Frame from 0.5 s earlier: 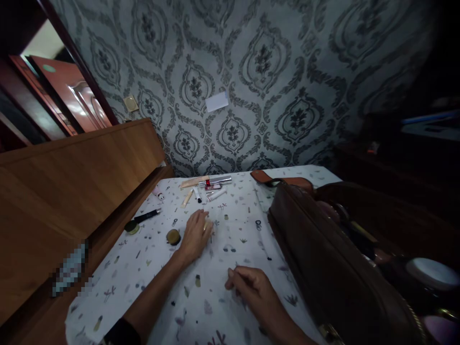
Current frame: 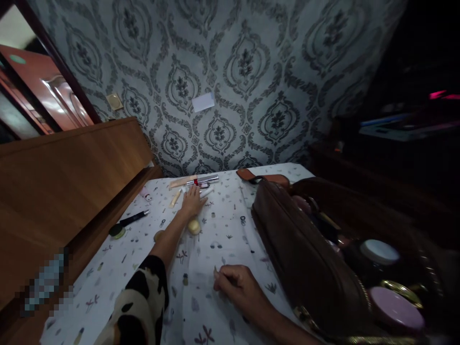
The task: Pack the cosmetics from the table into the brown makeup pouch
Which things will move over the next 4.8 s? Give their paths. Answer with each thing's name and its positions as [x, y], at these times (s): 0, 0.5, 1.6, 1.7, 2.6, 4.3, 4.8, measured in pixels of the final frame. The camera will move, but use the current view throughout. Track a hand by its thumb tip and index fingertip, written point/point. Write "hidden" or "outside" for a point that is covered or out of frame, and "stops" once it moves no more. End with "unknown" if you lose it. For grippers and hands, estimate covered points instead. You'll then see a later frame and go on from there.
white cosmetic tube: [208, 193] [214, 200] hidden hidden hidden [222, 262] [290, 257]
left hand: [207, 198]/[202, 188] [208, 197]/[208, 194] [225, 222]/[222, 211] [225, 225]/[222, 211] [204, 276]/[214, 260] [228, 236]/[223, 254] [220, 239]/[220, 256]
right hand: [213, 273]/[218, 294] [216, 275]/[220, 296] [220, 288]/[238, 298] [219, 290]/[236, 297] [215, 290]/[232, 298] unknown

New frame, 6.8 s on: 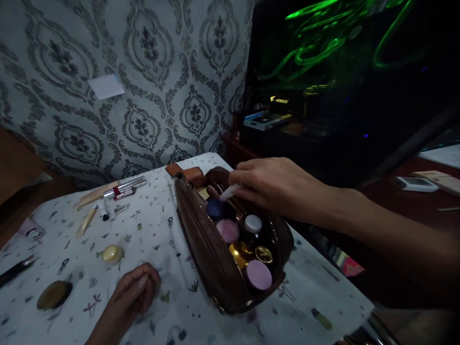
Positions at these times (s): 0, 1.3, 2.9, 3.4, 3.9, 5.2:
white cosmetic tube: [231, 192] [213, 182] hidden [200, 192] hidden hidden
right hand: [237, 187]/[236, 189] [219, 181]/[222, 187] unknown

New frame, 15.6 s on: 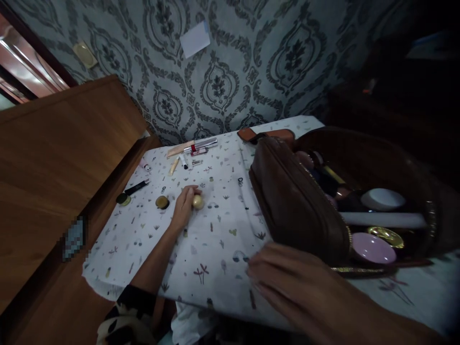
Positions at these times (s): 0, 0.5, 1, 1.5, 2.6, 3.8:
small pale yellow jar: [197, 201] [205, 209] [203, 222] [207, 231] [212, 229] [330, 279]
left hand: [192, 188]/[199, 188] [197, 194]/[208, 187] [195, 193]/[212, 189] [195, 194]/[212, 192] [206, 203]/[219, 197] [276, 250]/[284, 230]

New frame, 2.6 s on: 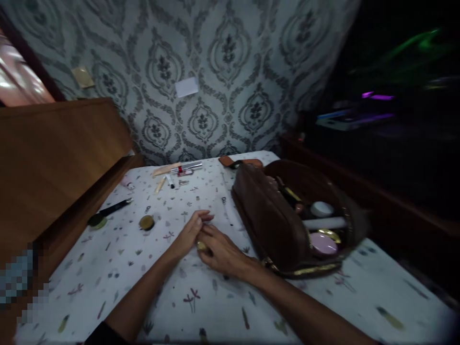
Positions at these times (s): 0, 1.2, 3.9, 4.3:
small pale yellow jar: [203, 246] [306, 262] [351, 186] [365, 172]
left hand: [200, 218]/[209, 214] [267, 249]/[269, 235] [291, 246]/[302, 228] [286, 246]/[303, 229]
right hand: [201, 251]/[192, 242] [299, 278]/[297, 252] [361, 194]/[340, 169] [370, 175]/[351, 165]

